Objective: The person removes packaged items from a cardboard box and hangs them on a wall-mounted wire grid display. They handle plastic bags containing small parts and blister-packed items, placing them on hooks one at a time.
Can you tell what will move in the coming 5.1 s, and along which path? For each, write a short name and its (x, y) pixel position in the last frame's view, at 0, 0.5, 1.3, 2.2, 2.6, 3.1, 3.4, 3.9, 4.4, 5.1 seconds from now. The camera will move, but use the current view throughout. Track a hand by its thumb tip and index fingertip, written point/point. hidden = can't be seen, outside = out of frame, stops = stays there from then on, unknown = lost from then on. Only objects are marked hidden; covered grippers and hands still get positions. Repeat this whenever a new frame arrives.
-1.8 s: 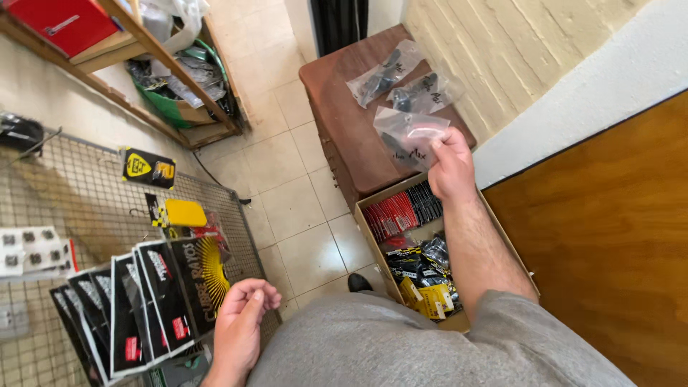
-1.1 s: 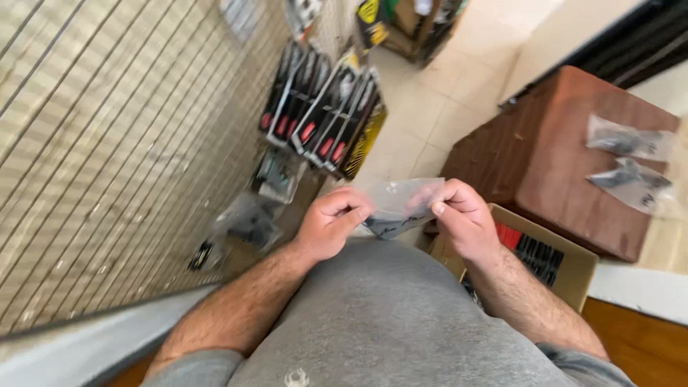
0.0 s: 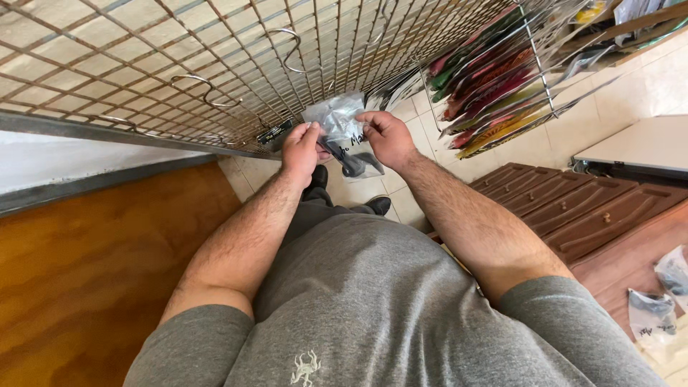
clear plastic bag with black part: (346, 140) (344, 130) (336, 109) (336, 109) (336, 109) (336, 109) (336, 109) (336, 109) (336, 109) hidden
clear plastic bag with black part: (651, 315) (651, 315) (651, 315) (651, 315) (664, 324) (667, 343) (647, 322) (471, 225) (350, 147) (341, 127)
left hand: (314, 125)/(320, 130) (325, 129)/(328, 132) (424, 193)/(430, 193) (540, 212)/(543, 214) (560, 234)/(559, 233) (598, 264)/(596, 260) (641, 319)/(674, 262) (464, 216)/(472, 208) (323, 148)/(326, 150) (324, 118)/(322, 118)
right hand: (366, 127)/(357, 117) (372, 134)/(366, 119) (478, 256)/(475, 249) (668, 353)/(662, 347) (680, 352)/(675, 352) outside outside (514, 244)/(510, 247) (373, 148)/(372, 150) (369, 118)/(366, 123)

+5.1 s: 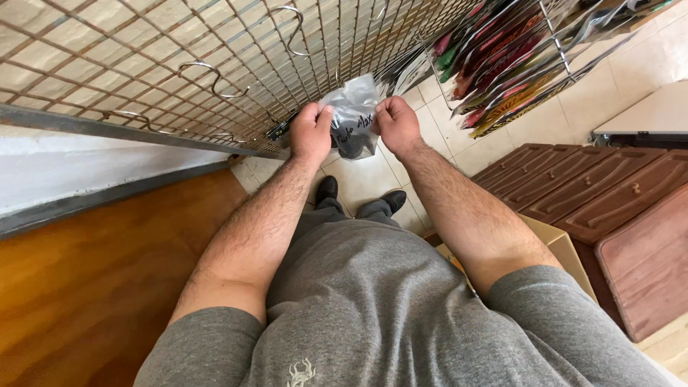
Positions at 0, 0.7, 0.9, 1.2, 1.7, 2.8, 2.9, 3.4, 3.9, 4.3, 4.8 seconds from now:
clear plastic bag with black part: outside outside outside outside outside outside outside (589, 214) (394, 158) (357, 116) (352, 113)
left hand: (334, 111)/(332, 112) (337, 119)/(331, 122) (336, 130)/(324, 130) (370, 154)/(369, 158) (542, 183)/(548, 186) (653, 193)/(649, 196) (637, 185)/(638, 185) (590, 208)/(607, 188) (363, 154)/(364, 155) (331, 116)/(332, 123) (335, 111)/(334, 118)
right hand: (379, 107)/(376, 113) (378, 118)/(380, 116) (398, 150)/(399, 150) (456, 236)/(458, 239) (630, 293)/(629, 291) outside outside (642, 238)/(637, 236) (421, 155)/(423, 156) (378, 110)/(379, 116) (379, 104)/(386, 94)

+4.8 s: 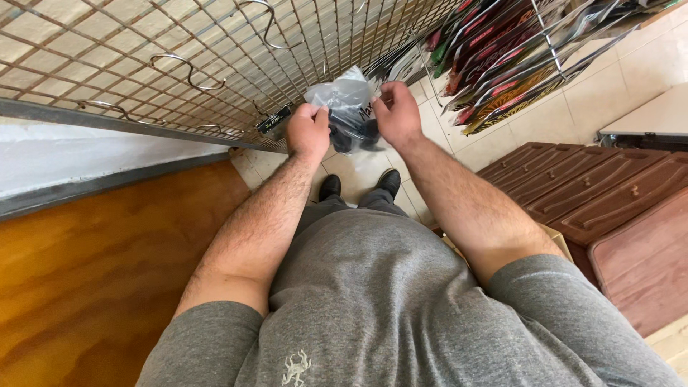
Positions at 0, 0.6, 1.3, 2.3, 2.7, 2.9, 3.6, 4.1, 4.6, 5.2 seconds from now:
clear plastic bag with black part: (346, 111) (360, 104) (360, 104) hidden hidden hidden hidden hidden hidden hidden
Nitro packet of red parts: hidden hidden (481, 252) (481, 252) (481, 252) (481, 252) (481, 252) (481, 252) (485, 258) (504, 281)
left hand: (329, 108)/(328, 115) (360, 157)/(360, 134) (442, 195)/(448, 185) (544, 263)/(543, 262) (523, 248)/(519, 240) (517, 257)/(513, 245) (530, 253)/(525, 244) (530, 252)/(524, 243) (469, 249)/(475, 238) (494, 274)/(492, 267)
right hand: (373, 102)/(380, 92) (417, 220)/(417, 209) (446, 314)/(447, 310) (450, 322)/(450, 320) (439, 319)/(438, 317) (431, 317)/(430, 316) (434, 316)/(433, 314) (452, 323)/(451, 322) (448, 325)/(446, 323) (450, 332)/(450, 331)

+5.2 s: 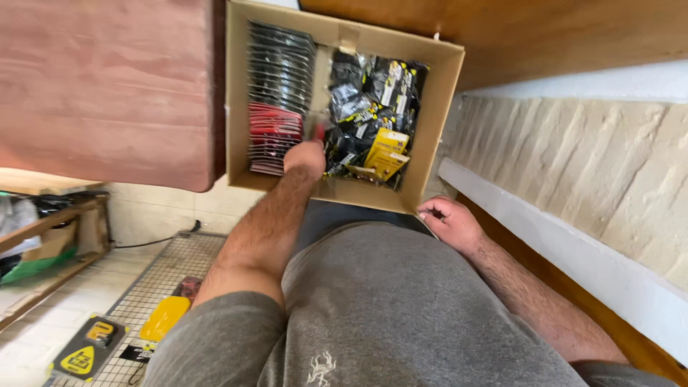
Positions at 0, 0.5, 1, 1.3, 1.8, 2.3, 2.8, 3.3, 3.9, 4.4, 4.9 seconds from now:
Nitro packet of red parts: (317, 130) (331, 196) (179, 152) (102, 42) (66, 39) stops
Nitro packet of red parts: hidden (318, 137) (318, 137) (318, 137) (318, 137) (313, 123) (285, 196) (146, 107) (114, 20) (99, 43) (99, 43)
left hand: (323, 156)/(319, 156) (316, 195)/(314, 184) (190, 163)/(189, 153) (121, 62)/(114, 50) (115, 75)/(70, 43) (243, 186)/(242, 173) (270, 193)/(272, 181) (123, 115)/(120, 114) (93, 52)/(54, 33) (234, 197)/(228, 181) (243, 201)/(234, 180)
right hand: (421, 215)/(420, 210) (339, 202)/(327, 174) (227, 167)/(218, 155) (298, 180)/(301, 170) (317, 150)/(325, 132) (316, 145)/(324, 145) (289, 184)/(292, 183) (284, 199)/(280, 191) (330, 182)/(335, 181) (303, 168)/(304, 154) (320, 155)/(318, 146)

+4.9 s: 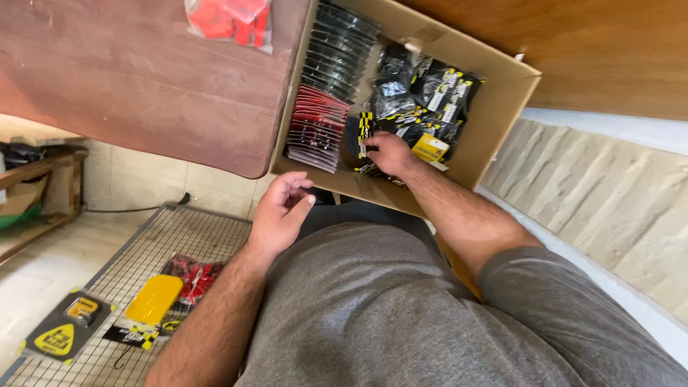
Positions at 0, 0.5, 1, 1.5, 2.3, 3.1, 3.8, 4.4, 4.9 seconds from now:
yellow-checkered Nitro packet of black parts: (362, 138) (394, 188) (296, 136) (238, 13) outside stops
yellow blister card with red caps: hidden hidden hidden (431, 185) (424, 177) (221, 68) (226, 51) stops
yellow blister card with red caps: hidden hidden hidden (439, 160) (439, 160) (439, 160) (412, 159) (434, 177) (301, 157)
left hand: (311, 199)/(304, 175) (366, 184)/(374, 168) (266, 143)/(265, 132) (207, 29)/(195, 15) (365, 199)/(367, 176) (207, 84)/(202, 76) (259, 200)/(248, 179) (409, 204)/(415, 165) (276, 162)/(277, 157)
right hand: (366, 153)/(363, 143) (431, 191)/(416, 186) (423, 221)/(433, 175) (436, 221)/(435, 210) (441, 186)/(442, 187) (448, 185)/(447, 178) (423, 150)/(432, 123) (457, 163)/(459, 158) (411, 189)/(409, 169)

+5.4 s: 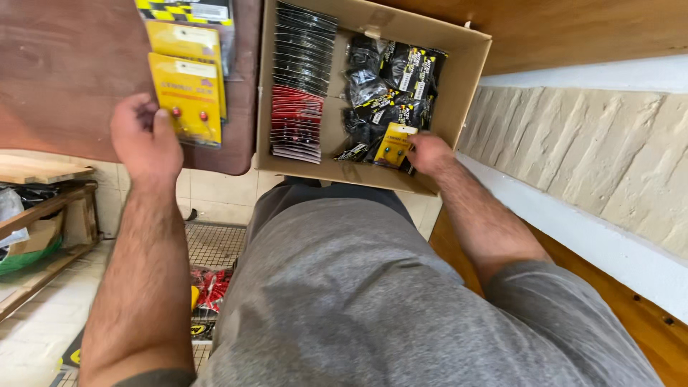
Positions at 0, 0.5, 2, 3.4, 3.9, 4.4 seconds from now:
yellow blister card with blue caps: (394, 145) (392, 149) (188, 127) (226, 182) (341, 349) outside
left hand: (158, 112)/(151, 98) (245, 160)/(243, 149) (188, 149)/(150, 120) (259, 195)/(245, 192) (357, 358)/(346, 344) outside
right hand: (406, 155)/(404, 141) (403, 146)/(401, 143) (342, 196)/(339, 181) (402, 216)/(393, 209) (364, 327)/(342, 320) (379, 357)/(370, 360)

